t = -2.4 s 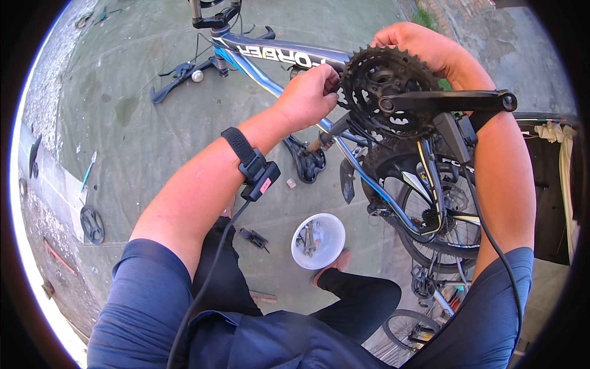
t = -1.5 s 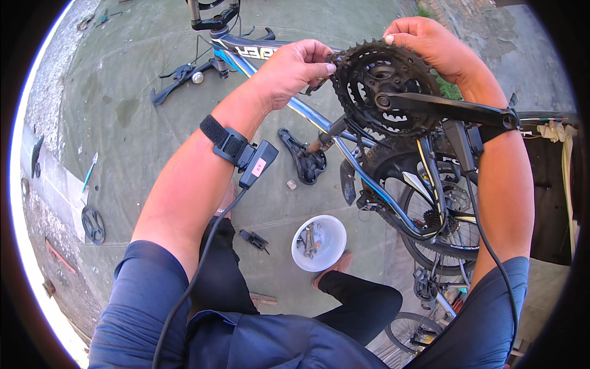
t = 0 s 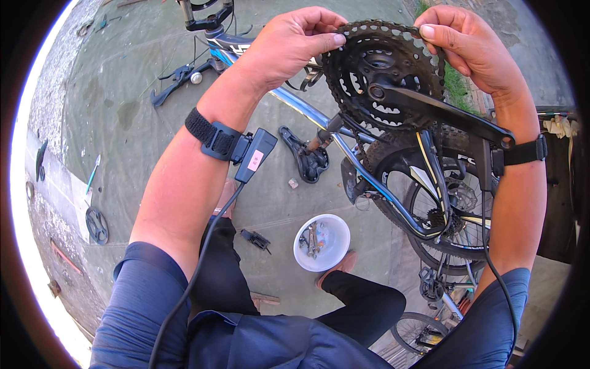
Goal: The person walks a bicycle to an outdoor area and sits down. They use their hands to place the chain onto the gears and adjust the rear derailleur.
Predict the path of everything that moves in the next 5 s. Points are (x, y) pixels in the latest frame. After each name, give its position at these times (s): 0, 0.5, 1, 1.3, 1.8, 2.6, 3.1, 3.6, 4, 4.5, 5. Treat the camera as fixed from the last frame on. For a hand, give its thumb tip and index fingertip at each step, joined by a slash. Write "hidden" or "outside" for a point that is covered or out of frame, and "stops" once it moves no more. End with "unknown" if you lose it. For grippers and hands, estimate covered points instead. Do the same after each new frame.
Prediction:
bicycle chain: (354, 127) (353, 127) (354, 127) (356, 129) (355, 130) (364, 127) (363, 139) stops
left hand: (343, 39)/(346, 29) (346, 30)/(349, 27) (352, 25)/(358, 25) (335, 42)/(340, 31) (332, 41)/(339, 33) (336, 72)/(330, 67) (406, 214)/(396, 205) (389, 210)/(379, 198) (392, 212)/(383, 197) stops
right hand: (423, 28)/(418, 30) (421, 26)/(417, 31) (439, 36)/(431, 37) (454, 52)/(445, 51) (457, 52)/(447, 51) (447, 62)/(444, 69) (405, 28)/(412, 39) (407, 26)/(414, 32) (407, 26)/(413, 29) (411, 25)/(423, 35) (399, 22)/(409, 29)

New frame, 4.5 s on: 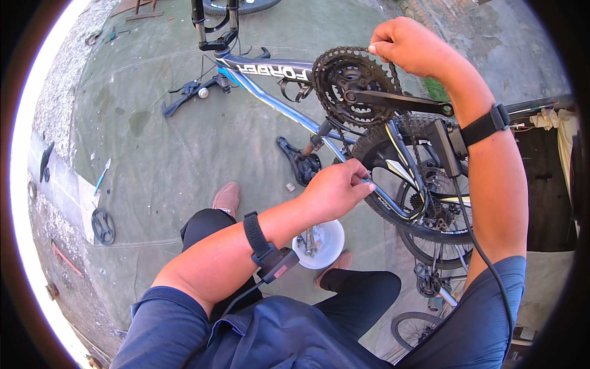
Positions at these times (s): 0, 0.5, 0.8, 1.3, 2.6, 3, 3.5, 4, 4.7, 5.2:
bicycle chain: (339, 131) (340, 131) (343, 132) (342, 130) (341, 131) (342, 131) (341, 133) (341, 132) (344, 136) (407, 142)
left hand: (370, 188)/(363, 179) (372, 189)/(364, 179) (370, 189)/(363, 180) (373, 189)/(365, 179) (370, 184)/(361, 174) (309, 89)/(302, 81) (315, 80)/(317, 73) (312, 86)/(315, 81) (311, 92)/(309, 91) (307, 124)/(301, 133)
right hand: (372, 47)/(383, 53) (365, 46)/(373, 50) (374, 44)/(383, 48) (374, 48)/(383, 52) (382, 63)/(386, 62) (451, 53)/(451, 46) (434, 221)/(434, 215) (420, 228)/(420, 220) (405, 236)/(405, 229) (366, 240)/(357, 240)

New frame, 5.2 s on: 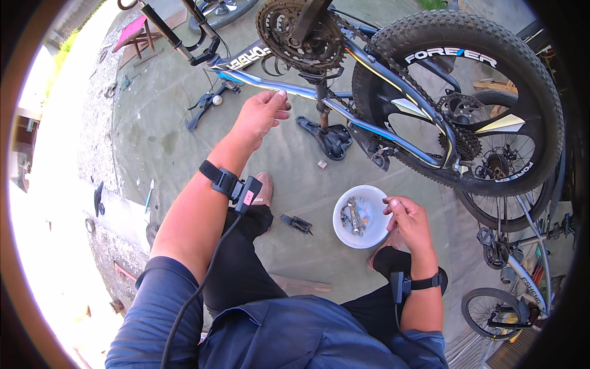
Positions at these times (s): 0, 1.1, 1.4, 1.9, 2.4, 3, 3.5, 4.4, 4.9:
left hand: (285, 91)/(288, 102) (368, 204)/(372, 208) (371, 217)/(375, 222) (366, 216)/(373, 221) stops
right hand: (393, 202)/(386, 204) (379, 238)/(359, 232) (372, 234)/(361, 238) (367, 234)/(355, 236) (361, 236)/(352, 233) stops

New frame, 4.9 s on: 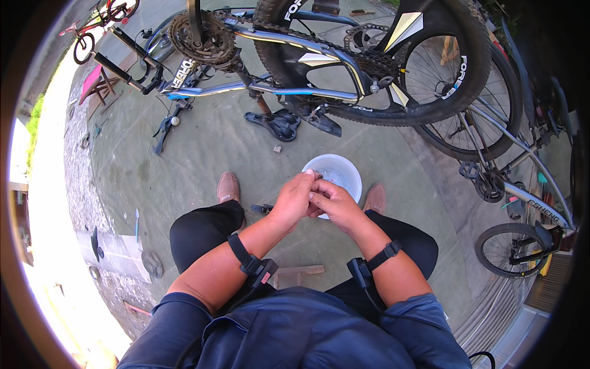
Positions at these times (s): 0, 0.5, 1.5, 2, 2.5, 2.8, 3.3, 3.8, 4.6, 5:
bicycle chain: (291, 32) (291, 32) (291, 32) (295, 36) (299, 38) (311, 40) (325, 42) (344, 44) (335, 39) (343, 40)
rear derailleur: (317, 115) (317, 115) (315, 116) (327, 120) (376, 120) (396, 109) (387, 109) (386, 111) (401, 115) (397, 115)
left hand: (307, 171)/(321, 178) (302, 170)/(311, 172) (279, 177)/(292, 178) (279, 176)/(292, 178) (290, 173)/(301, 174) (302, 173)/(311, 176) (343, 130)/(339, 126) (365, 122)/(359, 114) (385, 136)/(385, 129) (381, 135)/(380, 126)
right hand: (309, 193)/(304, 193) (336, 143)/(337, 141) (317, 98)/(324, 105) (332, 108)/(337, 113) (376, 109)/(380, 112) (384, 104)/(395, 110) (372, 105)/(383, 111) (370, 108)/(379, 119) (392, 116)/(396, 116) (388, 116)/(394, 113)

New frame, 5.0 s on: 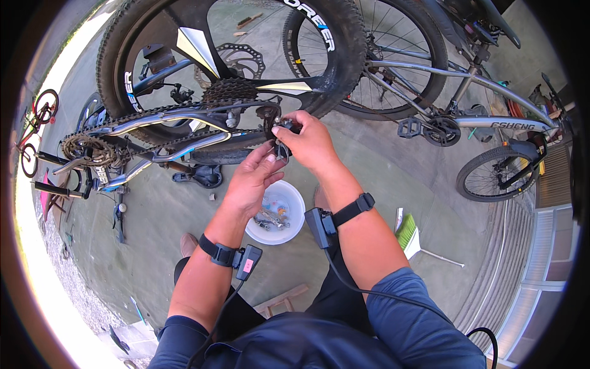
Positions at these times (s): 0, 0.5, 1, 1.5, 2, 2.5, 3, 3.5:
rear derailleur: (277, 128) (270, 129) (269, 130) (268, 128) (266, 123) stops
left hand: (272, 157)/(274, 144) (266, 158)/(267, 147) (265, 162)/(263, 151) (264, 164)/(259, 154) (206, 196)/(197, 181) (156, 273)/(148, 265) (148, 272)/(140, 265) (148, 273)/(139, 264)
right hand: (276, 131)/(285, 121) (272, 134)/(281, 126) (271, 134)/(281, 125) (270, 133)/(281, 123) (266, 129)/(275, 119) (261, 127)/(271, 115) stops

